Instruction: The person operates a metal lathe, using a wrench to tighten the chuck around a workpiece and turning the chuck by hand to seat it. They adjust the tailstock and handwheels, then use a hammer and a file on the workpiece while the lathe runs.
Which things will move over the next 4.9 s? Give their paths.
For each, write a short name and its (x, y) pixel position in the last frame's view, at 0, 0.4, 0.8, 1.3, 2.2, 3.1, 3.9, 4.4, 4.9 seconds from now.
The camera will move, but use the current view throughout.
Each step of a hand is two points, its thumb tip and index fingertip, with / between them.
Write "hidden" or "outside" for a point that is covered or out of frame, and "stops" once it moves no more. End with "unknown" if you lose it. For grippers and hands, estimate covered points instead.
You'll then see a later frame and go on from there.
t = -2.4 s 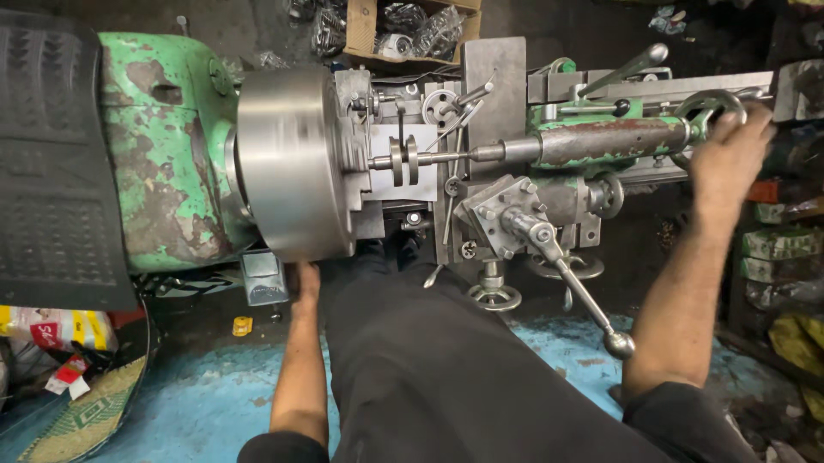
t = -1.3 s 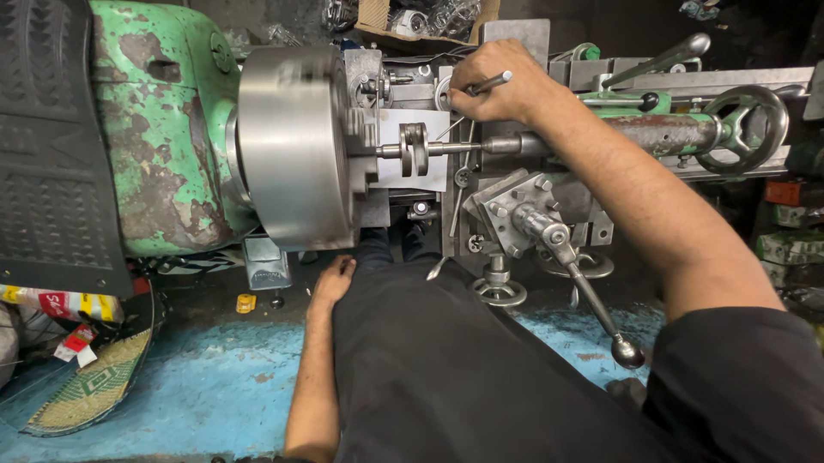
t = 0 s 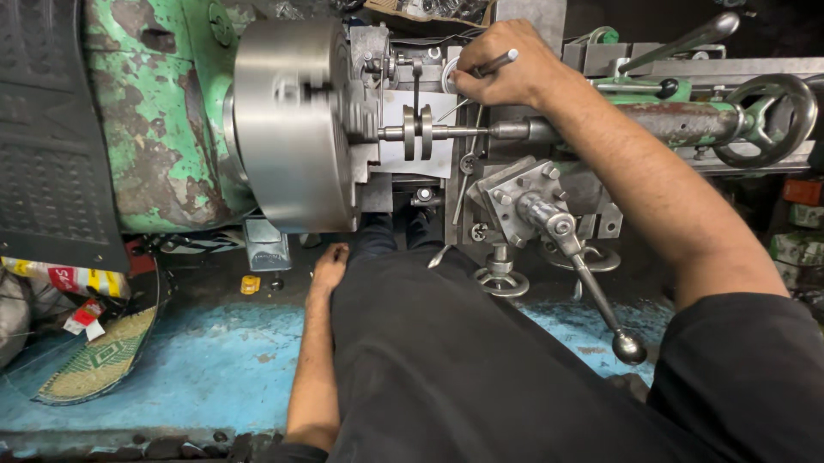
left hand: (352, 237)/(348, 233) (350, 239)/(347, 236) (345, 243)/(343, 239) (391, 243)/(391, 232) (384, 236)/(381, 226) (423, 256)/(431, 227) (492, 168)/(446, 118) stops
right hand: (459, 78)/(467, 75) (457, 81)/(464, 77) (524, 82)/(527, 22) (631, 148)/(635, 135) (476, 132)/(449, 103) (719, 200)/(731, 193) (642, 146)/(673, 117) stops

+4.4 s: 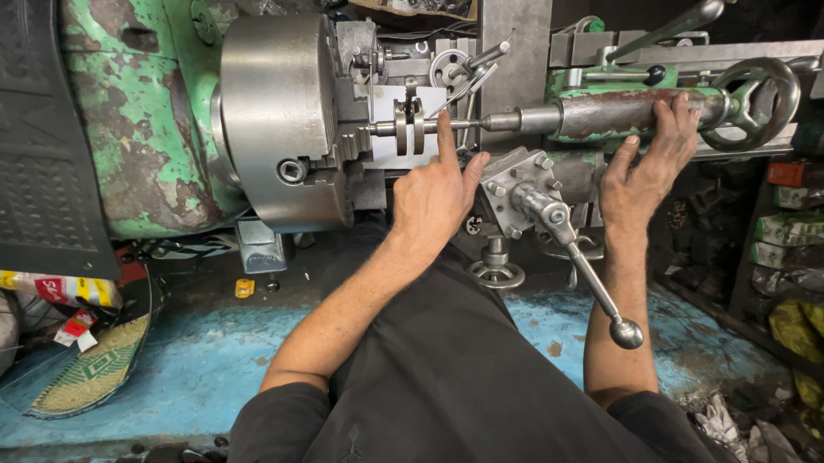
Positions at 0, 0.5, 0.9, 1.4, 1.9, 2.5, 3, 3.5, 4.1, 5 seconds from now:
small locking lever with black knob: (624, 76) (624, 76) (624, 76) (615, 80) (617, 78) (617, 78) (619, 78) (618, 79) (619, 78) (603, 72)
left hand: (485, 159)/(435, 112) (485, 159)/(437, 109) (409, 235)/(409, 229) (248, 249)/(236, 242) (284, 257)/(240, 232) (253, 137)/(241, 89) (233, 40)/(244, 13) (225, 93)/(215, 52) (303, 232)/(277, 218) (281, 211)/(272, 186)
right hand: (633, 134)/(659, 103) (631, 133)/(660, 101) (630, 137)/(660, 104) (634, 89)/(626, 81) (631, 96)/(622, 90) (631, 97)/(622, 91) (631, 97)/(621, 91) (630, 98)/(620, 92) (631, 99)/(622, 91) (625, 90)/(618, 80)

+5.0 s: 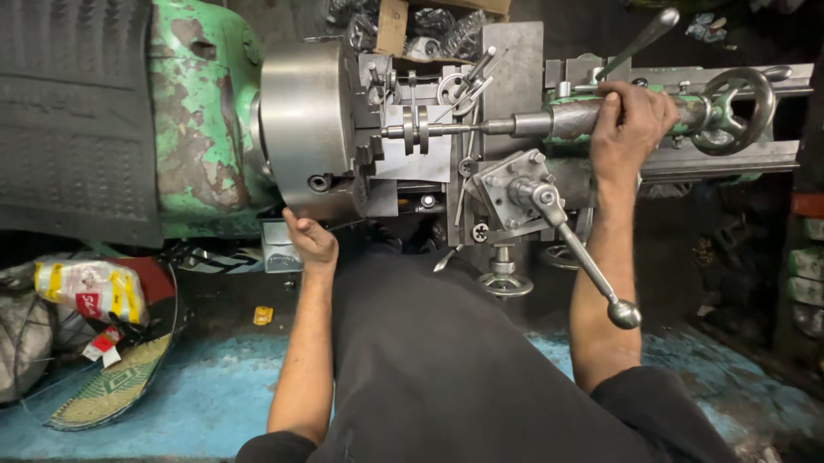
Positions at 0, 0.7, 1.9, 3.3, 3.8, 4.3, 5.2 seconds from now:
flat metal strip with notched tip: hidden hidden (478, 275) (733, 428) outside outside outside
left hand: (303, 215)/(297, 197) (301, 211)/(279, 192) (364, 258)/(364, 247) (730, 427)/(737, 425) outside outside outside
right hand: (612, 101)/(605, 93) (643, 190)/(647, 179) (508, 293)/(504, 279) outside outside outside outside

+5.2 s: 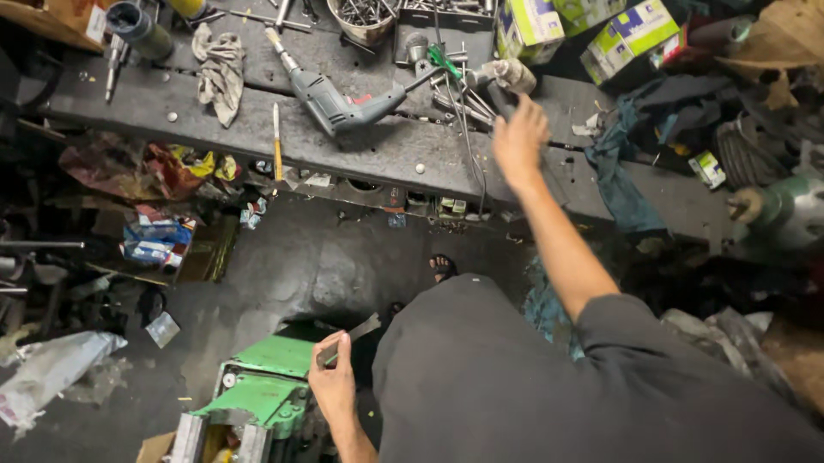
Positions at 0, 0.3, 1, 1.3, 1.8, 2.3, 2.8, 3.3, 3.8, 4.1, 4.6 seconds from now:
flat metal strip with notched tip: (350, 336) (348, 317) (411, 312) (410, 364) (416, 449) outside outside (391, 458) (387, 455) outside outside
heavy hammer with grey handle: (503, 105) (508, 110) (412, 165) (394, 268) (374, 230) (353, 342) (243, 309) (287, 223) (322, 240) (335, 241) (288, 251)
left hand: (344, 333)/(341, 335) (364, 304)/(358, 304) (408, 318)/(403, 313) (407, 382)/(401, 376) outside/(410, 459) outside outside outside outside outside outside
right hand: (495, 123)/(511, 97) (510, 131)/(519, 110) (431, 192)/(428, 190) (384, 274)/(391, 274) (365, 233)/(376, 235) (334, 345)/(349, 342) (205, 305)/(226, 310) (261, 214)/(272, 221) (304, 238)/(313, 244) (319, 240)/(329, 245) (261, 246)/(276, 251)

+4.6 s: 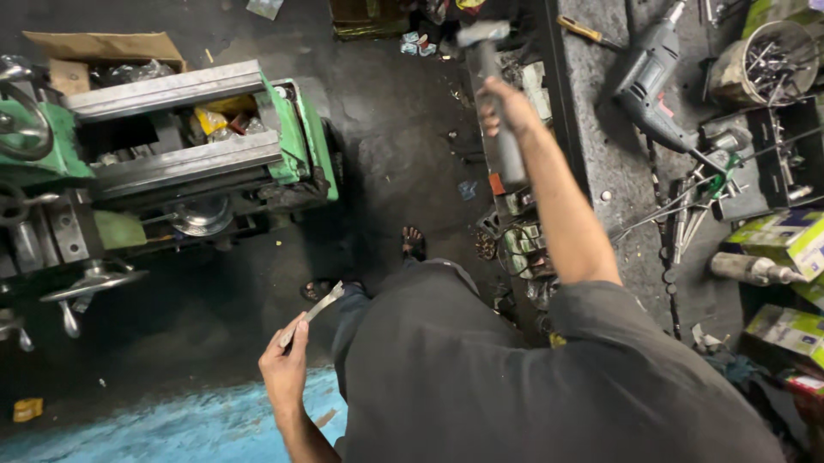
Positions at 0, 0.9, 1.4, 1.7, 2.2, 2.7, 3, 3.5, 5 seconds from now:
flat metal strip with notched tip: (314, 311) (260, 322) outside outside outside outside outside outside outside
heavy hammer with grey handle: (496, 100) (385, 207) (153, 282) (72, 320) outside outside outside outside outside
left hand: (303, 323)/(299, 313) (265, 325)/(261, 319) outside/(41, 459) outside outside outside outside outside outside
right hand: (484, 70)/(475, 88) (384, 229)/(386, 216) (177, 307)/(165, 297) (96, 341)/(80, 331) outside outside outside outside outside

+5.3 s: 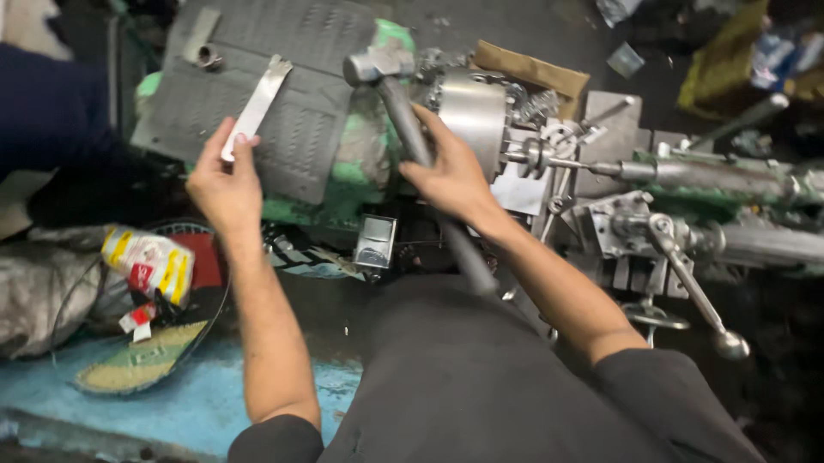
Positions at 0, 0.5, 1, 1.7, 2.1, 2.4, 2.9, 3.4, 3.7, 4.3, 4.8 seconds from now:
spoked tailstock handwheel: outside outside outside (817, 195) (819, 193) (819, 193) (819, 193) (819, 193) outside (819, 191) (823, 170)
flat metal strip with notched tip: (257, 105) (282, 104) (305, 119) stops
heavy hammer with grey handle: (415, 148) (330, 123) stops
left hand: (245, 136)/(231, 119) (254, 158)/(248, 138) (345, 239)/(335, 236) (367, 246)/(362, 236) (362, 251)/(346, 234) (378, 260)/(346, 233) (385, 265)/(350, 231) (393, 256)/(366, 230) stops
right hand: (407, 170)/(416, 106) (377, 195)/(372, 144) outside outside (742, 164)/(743, 155) (739, 165)/(738, 159) (739, 168)/(735, 162) (749, 162)/(757, 154) outside outside (811, 164)/(816, 157)

